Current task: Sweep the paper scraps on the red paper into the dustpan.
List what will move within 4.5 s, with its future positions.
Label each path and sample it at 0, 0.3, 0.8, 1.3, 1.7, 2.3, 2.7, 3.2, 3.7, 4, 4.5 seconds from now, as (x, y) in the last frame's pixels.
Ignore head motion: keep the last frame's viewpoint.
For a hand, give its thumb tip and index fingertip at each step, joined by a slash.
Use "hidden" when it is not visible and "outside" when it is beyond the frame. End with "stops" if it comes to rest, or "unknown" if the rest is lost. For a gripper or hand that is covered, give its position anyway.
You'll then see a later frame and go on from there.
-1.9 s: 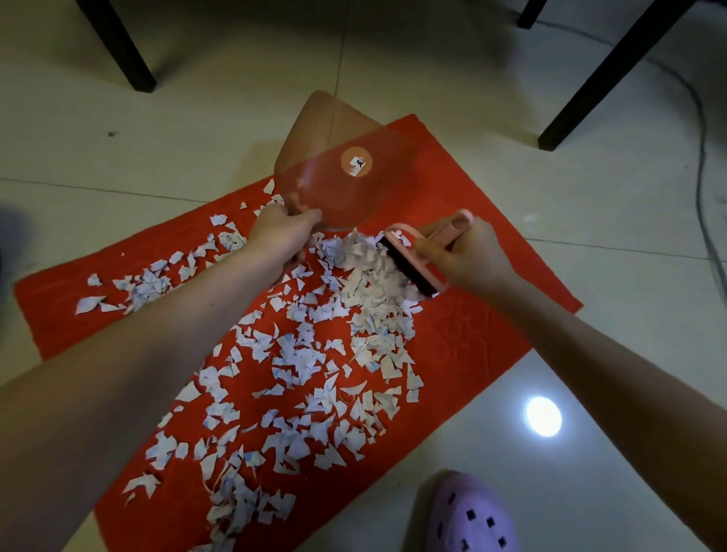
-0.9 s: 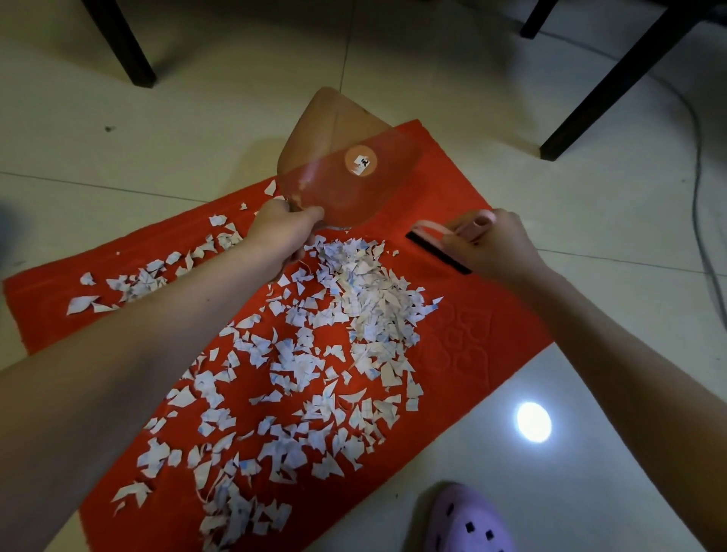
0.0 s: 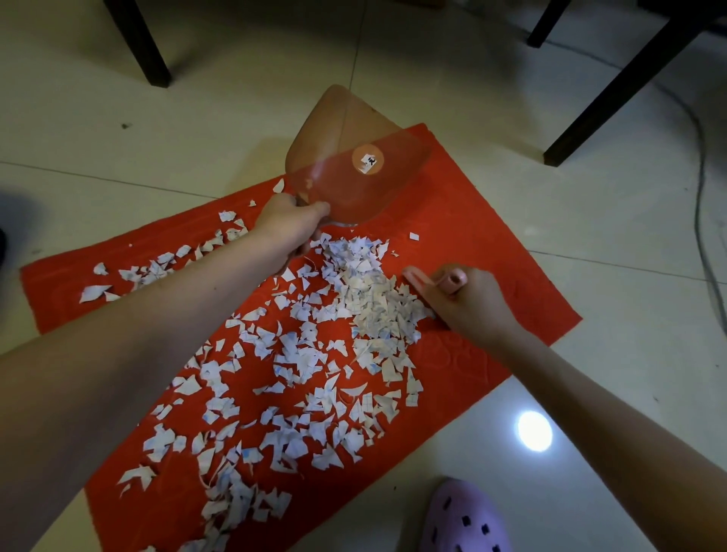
translucent brown dustpan: (351, 159) (350, 160) (345, 156) (355, 157) (354, 163) (346, 167) (315, 155) (295, 143) (286, 140) (271, 130) (277, 128)
pink hand brush: (432, 287) (446, 245) (427, 229) (478, 262) (467, 253) (442, 241) (412, 233) (393, 227) (374, 240) (393, 210) (393, 218)
left hand: (329, 205)/(325, 219) (327, 206)/(324, 221) (323, 202)/(320, 217) (330, 203)/(328, 218) (330, 206)/(328, 219) (324, 209)/(320, 222) (299, 199)/(296, 216) (279, 192)/(276, 209) (271, 186)/(267, 202) (256, 178)/(250, 195) (263, 177)/(258, 193)
right hand: (423, 278)/(434, 296) (445, 229)/(446, 235) (412, 222)/(427, 239) (465, 237)/(484, 263) (472, 242)/(468, 243) (444, 229)/(443, 231) (413, 223)/(408, 217) (392, 215)/(388, 211) (371, 232)/(368, 233) (390, 203)/(387, 200) (393, 213)/(387, 208)

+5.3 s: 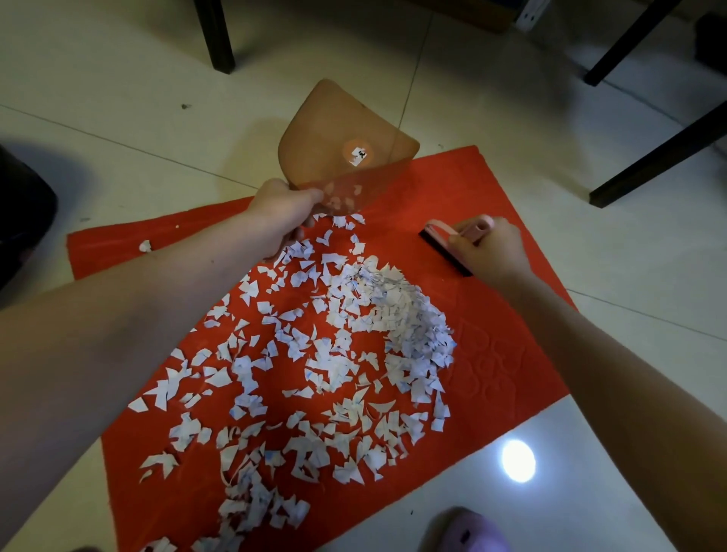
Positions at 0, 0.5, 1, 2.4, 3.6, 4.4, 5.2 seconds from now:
translucent brown dustpan: (343, 149) (359, 157) (360, 157) (302, 132) (246, 151) (245, 135) (236, 123)
pink hand brush: (452, 241) (485, 259) (479, 262) (394, 185) (343, 202) (325, 218) (313, 231)
white paper scraps: (352, 352) (352, 352) (352, 352) (352, 352) (333, 343) (329, 351) (326, 351)
left hand: (321, 191)/(313, 204) (338, 196)/(332, 213) (341, 199)/(333, 213) (287, 177)/(281, 190) (224, 193)/(223, 212) (228, 182)/(225, 198) (228, 174)/(226, 190)
right hand: (454, 235)/(454, 234) (492, 252)/(485, 246) (488, 251)/(484, 248) (392, 184)/(383, 175) (331, 200)/(328, 194) (319, 218)/(307, 214) (305, 232)/(295, 231)

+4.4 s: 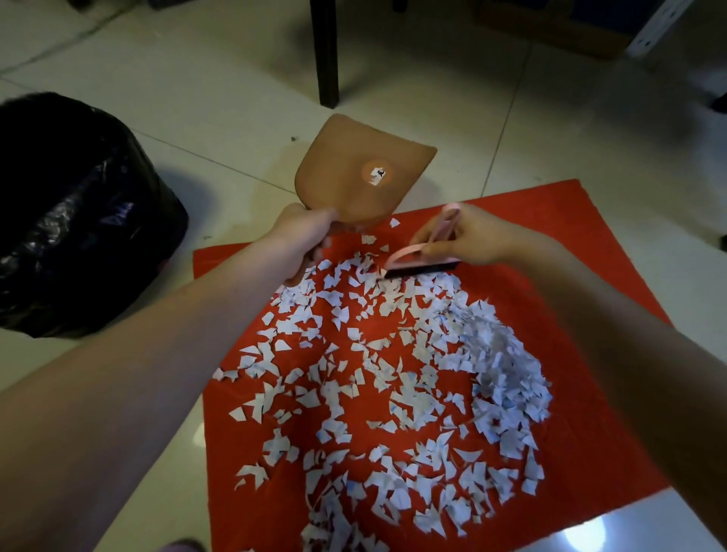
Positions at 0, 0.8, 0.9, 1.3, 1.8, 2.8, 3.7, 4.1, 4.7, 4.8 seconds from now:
translucent brown dustpan: (359, 172) (353, 161) (358, 158) (358, 165) (383, 171) (392, 176) (388, 178) (390, 172) (349, 167) (332, 165)
pink hand brush: (425, 253) (413, 266) (430, 254) (422, 239) (468, 244) (439, 250) (472, 282) (450, 258) (415, 247) (388, 233)
left hand: (338, 214)/(334, 228) (339, 207)/(336, 221) (341, 203)/(339, 219) (341, 211)/(338, 226) (361, 217)/(356, 232) (369, 219)/(363, 234) (363, 220)/(359, 236) (367, 219)/(360, 231) (331, 212)/(328, 227) (312, 211)/(312, 227)
right hand: (420, 253)/(407, 247) (406, 266)/(395, 264) (428, 253)/(414, 251) (413, 242)/(407, 235) (470, 247)/(451, 235) (430, 251)/(422, 246) (467, 281)/(454, 277) (436, 259)/(432, 253) (408, 228)/(409, 228) (382, 232)/(379, 227)

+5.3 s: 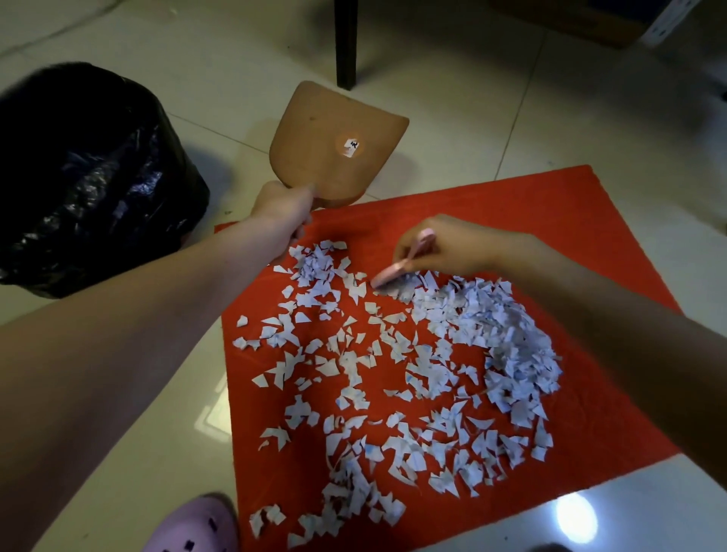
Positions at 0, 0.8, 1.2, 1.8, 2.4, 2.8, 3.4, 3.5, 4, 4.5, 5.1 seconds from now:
translucent brown dustpan: (334, 145) (383, 147) (408, 154) (430, 160) (458, 169) (451, 163) (470, 168) (477, 170) (510, 185) (500, 178) (485, 171)
pink hand brush: (402, 265) (462, 258) (471, 250) (498, 255) (539, 275) (561, 264) (573, 265) (589, 271) (556, 334) (554, 306) (563, 303)
white paper scraps: (420, 366) (422, 367) (420, 369) (420, 369) (420, 369) (420, 369) (420, 369) (420, 369) (430, 370) (445, 379) (438, 377)
left hand: (315, 191)/(312, 203) (358, 193)/(352, 207) (381, 196)/(376, 210) (400, 204)/(394, 217) (424, 208)/(417, 221) (418, 204)/(410, 217) (435, 208)/(426, 222) (442, 210)/(432, 226) (471, 223)/(460, 237) (462, 218)/(451, 232) (448, 210)/(438, 222)
right hand: (402, 268)/(394, 267) (464, 257)/(453, 255) (468, 252)/(461, 250) (495, 250)/(486, 245) (529, 269)/(536, 276) (561, 248)/(557, 245) (584, 251)/(580, 245) (606, 253)/(604, 249) (558, 322)/(554, 328) (569, 296)/(565, 286) (576, 294)/(567, 289)

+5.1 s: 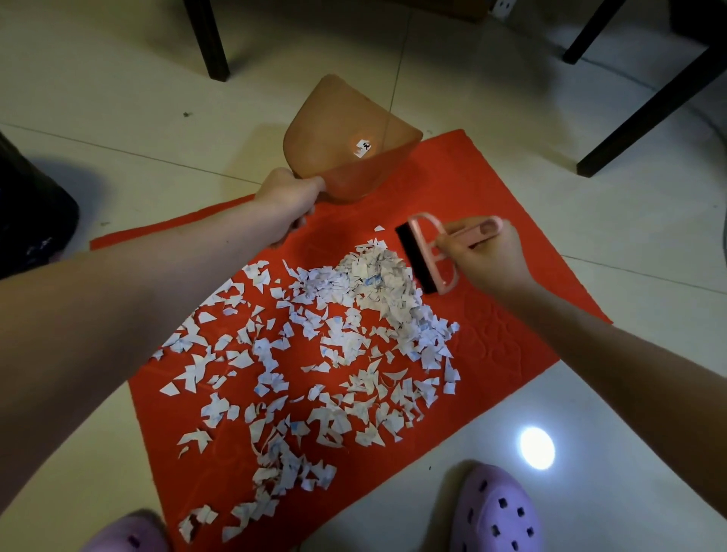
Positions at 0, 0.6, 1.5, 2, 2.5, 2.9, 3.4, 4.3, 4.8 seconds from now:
translucent brown dustpan: (346, 140) (354, 140) (308, 128) (274, 112) (173, 117) (156, 115) (114, 107) (119, 110) (140, 109)
pink hand brush: (436, 249) (452, 236) (392, 224) (358, 212) (220, 209) (236, 202) (182, 211) (175, 254) (184, 236)
white paper scraps: (344, 340) (344, 340) (343, 340) (341, 344) (341, 344) (341, 344) (341, 344) (323, 348) (315, 345)
left hand: (324, 183)/(316, 196) (329, 184)/(322, 197) (291, 176)/(284, 187) (255, 160)/(252, 171) (151, 167)/(154, 186) (143, 171)/(142, 186) (111, 167)/(109, 179) (115, 168)/(111, 183) (132, 167)/(131, 179)
right hand: (444, 239)/(437, 236) (461, 221)/(456, 221) (389, 219)/(387, 214) (361, 214)/(353, 205) (220, 211)/(216, 206) (234, 207)/(227, 202) (176, 214)/(182, 210) (177, 260)/(173, 259) (181, 241)/(185, 238)

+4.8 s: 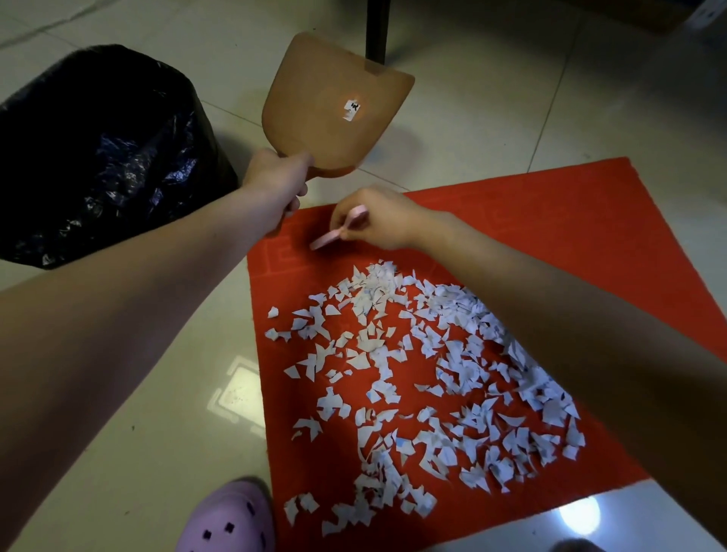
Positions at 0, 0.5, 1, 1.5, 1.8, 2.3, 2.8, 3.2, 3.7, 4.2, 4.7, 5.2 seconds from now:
translucent brown dustpan: (332, 105) (352, 106) (334, 96) (362, 102) (373, 102) (392, 105) (401, 110) (402, 97) (382, 105) (396, 110) (417, 111) (426, 114)
pink hand brush: (337, 232) (381, 216) (303, 283) (344, 303) (327, 302) (414, 284) (386, 290) (418, 226) (387, 229) (422, 211) (489, 232) (486, 265)
white paper scraps: (443, 371) (443, 371) (439, 378) (442, 381) (446, 382) (454, 382) (453, 377) (460, 373) stops
left hand: (310, 159)/(305, 170) (325, 161)/(321, 171) (308, 152)/(301, 164) (332, 155)/(325, 166) (340, 157)/(332, 165) (359, 159)/(351, 169) (367, 162)/(359, 172) (366, 154)/(360, 164) (354, 158)/(347, 170) (364, 164)/(360, 176) (382, 165)/(377, 175) (390, 166)/(382, 176)
right hand: (335, 237)/(336, 233) (377, 216)/(371, 211) (298, 255)/(310, 263) (338, 283)/(348, 285) (330, 274)/(342, 279) (410, 245)/(424, 259) (386, 265)/(394, 272) (416, 212)/(418, 202) (390, 233)/(383, 227) (424, 216)/(418, 207) (494, 239)/(483, 229) (491, 267)/(480, 257)

